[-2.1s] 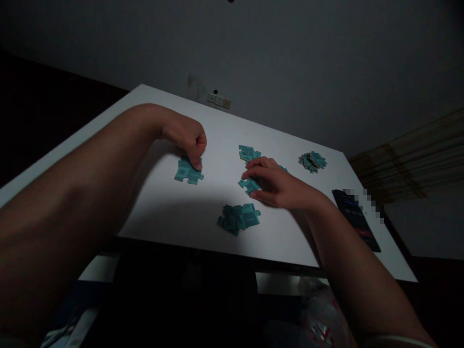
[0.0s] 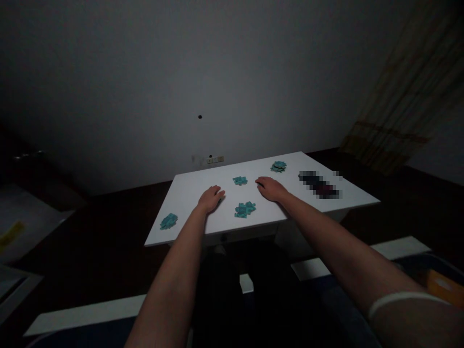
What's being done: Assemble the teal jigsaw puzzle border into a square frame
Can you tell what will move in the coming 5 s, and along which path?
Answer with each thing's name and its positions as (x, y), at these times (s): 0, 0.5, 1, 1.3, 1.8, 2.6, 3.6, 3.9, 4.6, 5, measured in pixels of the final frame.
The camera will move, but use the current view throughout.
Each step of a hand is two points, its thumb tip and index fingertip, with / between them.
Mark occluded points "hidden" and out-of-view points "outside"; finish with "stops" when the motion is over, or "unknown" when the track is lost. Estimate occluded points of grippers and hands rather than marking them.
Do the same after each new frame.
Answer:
teal jigsaw piece: (240, 181) (240, 181) (240, 181) (240, 181) (238, 182) (235, 181) (234, 174) (235, 176) (242, 171) (243, 186)
left hand: (227, 194)/(222, 187) (222, 203)/(219, 194) (221, 194)/(218, 186) (221, 192)/(219, 185) (228, 185)/(225, 187) (229, 186)/(231, 178) (232, 177)/(229, 184) (231, 176)/(227, 185) (230, 178)/(228, 179) (230, 177)/(228, 178)
right hand: (258, 187)/(253, 185) (261, 195)/(254, 188) (256, 188)/(254, 182) (254, 184)/(255, 181) (238, 187)/(231, 181) (235, 183)/(229, 176) (233, 175)/(237, 172) (233, 177)/(236, 175) (240, 171)/(240, 168) (241, 180)/(240, 182)

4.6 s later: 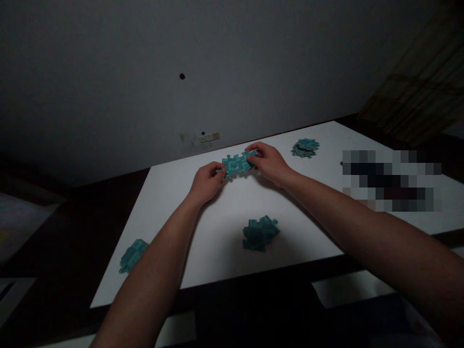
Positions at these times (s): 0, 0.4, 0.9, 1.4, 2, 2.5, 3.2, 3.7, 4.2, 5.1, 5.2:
teal jigsaw piece: (247, 159) (249, 180) stops
teal jigsaw piece: hidden hidden (238, 161) (241, 162) (239, 165) (242, 165) (240, 167) (242, 167) (247, 171) stops
left hand: (228, 171)/(226, 172) (228, 170)/(226, 170) (234, 175)/(232, 167) (235, 174)/(231, 164) (236, 175)/(231, 167) (232, 169)/(227, 167) (235, 171)/(228, 167) (234, 171)/(227, 168) (238, 170)/(229, 169) stops
right hand: (244, 159)/(243, 153) (245, 172)/(243, 174) (236, 164)/(238, 164) (236, 161)/(239, 162) (238, 165)/(239, 166) (240, 166)/(239, 166) (234, 169)/(236, 164) (238, 166)/(237, 163) (245, 171)/(245, 167) (240, 167)/(238, 157) (243, 166)/(239, 158)

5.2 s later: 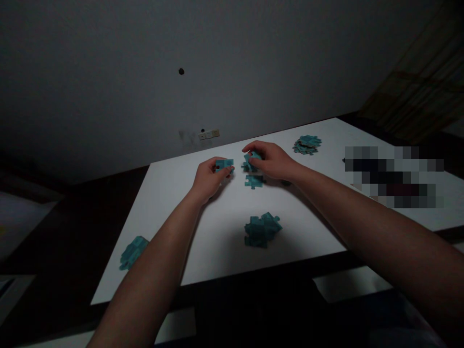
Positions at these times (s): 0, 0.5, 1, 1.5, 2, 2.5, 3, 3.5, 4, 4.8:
teal jigsaw piece: (254, 181) (252, 180) (252, 182) (248, 158) (246, 163) (241, 168) (241, 163) (243, 172) (248, 184) (248, 184)
teal jigsaw piece: (252, 158) hidden hidden hidden hidden hidden hidden hidden (261, 168) (243, 163)
right hand: (244, 163)/(240, 155) (250, 187)/(245, 179) (253, 193)/(246, 182) (238, 159)/(240, 148) (240, 170)/(237, 154) (238, 173)/(240, 157) (243, 165)/(240, 155) (242, 172)/(238, 165) (254, 166)/(255, 163) (243, 171)/(237, 157)

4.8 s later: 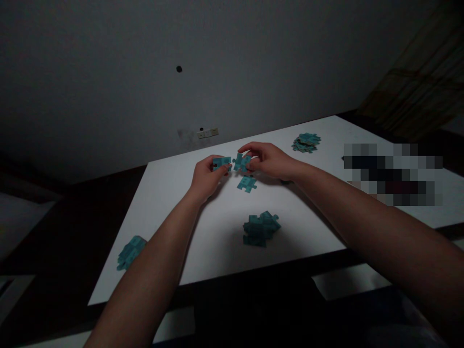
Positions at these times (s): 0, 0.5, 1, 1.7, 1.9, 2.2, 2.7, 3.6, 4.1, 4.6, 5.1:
teal jigsaw piece: (248, 165) (248, 165) (248, 165) (248, 165) (248, 165) (248, 165) (249, 161) (242, 166) (240, 160) stops
teal jigsaw piece: (242, 161) (242, 160) (239, 162) (241, 163) (257, 168) hidden hidden hidden hidden (261, 174) (261, 174)
left hand: (233, 165)/(227, 165) (232, 166)/(227, 165) (234, 165)/(227, 164) (225, 156)/(226, 163) (226, 154)/(226, 163) (227, 155)/(227, 163) (227, 156)/(226, 164) (224, 157)/(226, 164) (220, 153)/(222, 160) (219, 150)/(220, 159) (216, 146)/(222, 159)
right hand: (241, 170)/(236, 155) (240, 171)/(236, 158) (237, 170)/(237, 158) (237, 164)/(237, 158) (250, 164)/(251, 165) (245, 167)/(247, 160) (246, 164)/(241, 159) (238, 172)/(230, 160) (235, 160)/(243, 154) stops

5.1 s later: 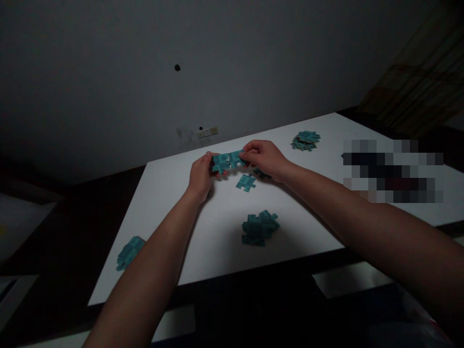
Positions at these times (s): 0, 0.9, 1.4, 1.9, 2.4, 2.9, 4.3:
teal jigsaw piece: (234, 159) (234, 160) (234, 160) (250, 162) stops
teal jigsaw piece: hidden hidden hidden (286, 173) (279, 170) (287, 166) (283, 159)
left hand: (214, 146)/(220, 159) (211, 138)/(224, 156) (231, 158)/(224, 162) (232, 161)/(225, 163) (229, 162)/(225, 163) stops
right hand: (232, 157)/(242, 156) (231, 156)/(242, 156) (233, 157)/(243, 156) (263, 163)/(268, 158) (284, 182)/(273, 169) (287, 173)/(282, 163) (283, 150)/(293, 153)

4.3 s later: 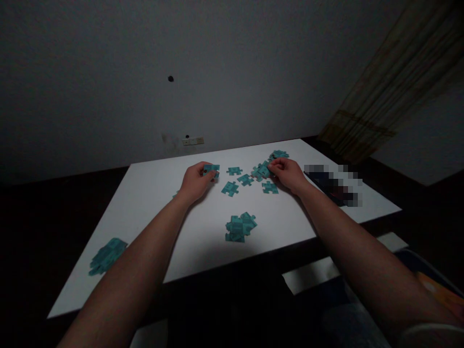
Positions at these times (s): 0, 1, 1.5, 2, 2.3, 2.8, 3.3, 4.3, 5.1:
teal jigsaw piece: (212, 170) (213, 174) (221, 185) (230, 197) (222, 206) (197, 222) (101, 258) (140, 236) (219, 197)
teal jigsaw piece: (262, 171) (258, 174) (268, 182) hidden hidden hidden (277, 188) stops
teal jigsaw piece: hidden hidden hidden hidden hidden hidden hidden (155, 220) (234, 194)
left hand: (216, 172)/(215, 172) (218, 177)/(219, 177) (224, 178)/(229, 177) (240, 200)/(242, 195) (232, 209)/(231, 206) (206, 222)/(201, 221) (111, 249)/(95, 253) (151, 228)/(144, 234) (227, 196)/(223, 198)
right hand: (262, 164)/(270, 167) (254, 180)/(257, 173) (266, 180)/(265, 178) (267, 191)/(261, 186) (269, 189)/(264, 181) (267, 189)/(257, 186) (122, 240)/(134, 231) (156, 213)/(163, 218) (235, 195)/(241, 188)

